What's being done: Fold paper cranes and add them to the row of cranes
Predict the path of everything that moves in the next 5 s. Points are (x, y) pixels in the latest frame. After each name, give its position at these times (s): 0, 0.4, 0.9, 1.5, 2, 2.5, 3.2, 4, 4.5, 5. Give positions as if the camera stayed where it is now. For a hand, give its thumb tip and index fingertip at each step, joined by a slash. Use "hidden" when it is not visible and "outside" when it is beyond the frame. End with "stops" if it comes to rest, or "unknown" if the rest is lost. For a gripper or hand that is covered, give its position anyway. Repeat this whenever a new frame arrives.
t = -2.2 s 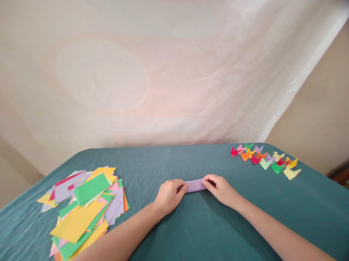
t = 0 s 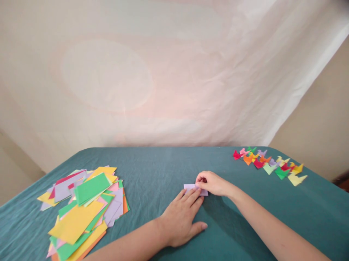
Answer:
lavender origami paper: (195, 188) (199, 191) (195, 195) (195, 196) (195, 196) (195, 196) (199, 189) (198, 188) stops
left hand: (208, 227)/(206, 198) (201, 213)/(203, 198) (193, 190)/(192, 190) (193, 191)/(192, 191) (193, 191)/(192, 191) (193, 191)/(193, 192) (200, 206)/(202, 192) (202, 208)/(202, 193) (200, 207)/(201, 196) (199, 208)/(201, 195)
right hand: (198, 184)/(197, 187) (199, 184)/(200, 188) (199, 189)/(199, 193) (199, 189)/(199, 192) (198, 191)/(197, 193) (197, 190)/(197, 195) (201, 183)/(200, 186) stops

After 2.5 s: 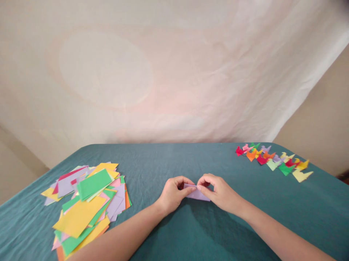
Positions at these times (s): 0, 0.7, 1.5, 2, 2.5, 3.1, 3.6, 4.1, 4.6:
lavender origami paper: (197, 192) (201, 185) stops
left hand: (195, 188)/(195, 188) (202, 202)/(204, 188) (205, 205)/(204, 189) (202, 203)/(203, 192) stops
right hand: (199, 187)/(199, 191) (203, 179)/(202, 182) (202, 179)/(201, 182) (202, 179)/(202, 182) (202, 179)/(201, 181) (209, 189)/(202, 191) (207, 197)/(201, 193) (213, 196)/(210, 195) (210, 195)/(204, 193)

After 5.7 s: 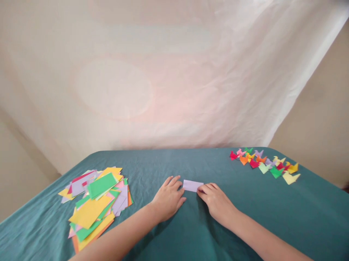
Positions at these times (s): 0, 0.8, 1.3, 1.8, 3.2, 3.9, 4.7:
left hand: (186, 199)/(186, 192) (176, 213)/(179, 195) (191, 204)/(193, 190) (193, 201)/(191, 194) (188, 193)/(191, 189) (187, 191)/(186, 182) (186, 192)/(187, 182)
right hand: (201, 195)/(196, 196) (210, 202)/(197, 200) (209, 200)/(196, 196) (207, 195)/(201, 197) (196, 189)/(193, 179) (195, 190)/(193, 182) (194, 191)/(192, 182)

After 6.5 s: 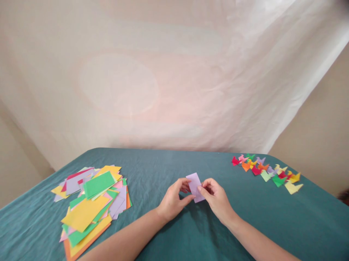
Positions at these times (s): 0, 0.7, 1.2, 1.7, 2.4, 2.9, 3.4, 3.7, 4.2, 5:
lavender origami paper: (195, 187) (194, 194) (194, 195) (194, 190) (193, 192) stops
left hand: (193, 198)/(191, 183) (192, 195)/(194, 186) (190, 190)/(194, 185) (192, 196)/(194, 186) (193, 197)/(194, 184) (192, 197)/(194, 185) (191, 192)/(193, 183) (191, 191)/(193, 183) (191, 192)/(194, 186) (192, 194)/(192, 186)
right hand: (200, 186)/(203, 189) (203, 186)/(199, 183) (202, 187)/(200, 187) (204, 185)/(201, 184) (202, 187)/(199, 186) (201, 190)/(198, 186) (199, 194)/(196, 186) (198, 195)/(196, 187) (198, 194)/(195, 189) (199, 193)/(194, 190)

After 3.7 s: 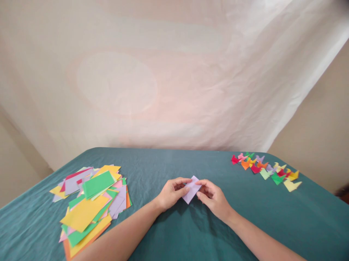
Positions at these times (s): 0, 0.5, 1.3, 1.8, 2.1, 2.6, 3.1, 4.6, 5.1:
left hand: (191, 190)/(193, 182) (191, 191)/(194, 185) (192, 193)/(192, 185) (192, 192)/(192, 190) (192, 190)/(192, 192) (188, 185)/(188, 186) (190, 186)/(189, 186) (192, 189)/(192, 187) (190, 186)/(189, 183)
right hand: (198, 193)/(196, 186) (198, 192)/(195, 187) (199, 191)/(194, 188) (198, 191)/(194, 192) (200, 190)/(194, 186) (198, 190)/(195, 184) (197, 189)/(194, 187) (197, 193)/(199, 199) (197, 191)/(198, 201)

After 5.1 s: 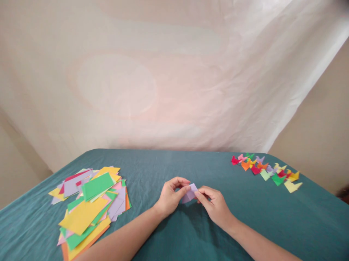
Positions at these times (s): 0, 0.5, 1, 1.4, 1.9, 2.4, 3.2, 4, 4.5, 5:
lavender origami paper: (189, 194) (194, 192) (198, 186) (195, 189) (196, 190) (197, 186) (198, 186) (196, 188) (195, 190) (195, 192)
left hand: (190, 187)/(189, 184) (192, 191)/(192, 183) (192, 191)/(194, 183) (190, 187)/(191, 188) (191, 189)/(192, 192) (189, 187)/(193, 185) (190, 189)/(195, 185) (191, 189)/(193, 187) (191, 189)/(190, 191) (195, 194)/(196, 191)
right hand: (197, 193)/(198, 202) (198, 191)/(200, 199) (203, 187)/(204, 193) (200, 190)/(201, 197) (199, 191)/(198, 196) (202, 186)/(201, 191) (203, 185)/(203, 191) (201, 189)/(200, 193) (199, 192)/(195, 193) (199, 192)/(196, 192)

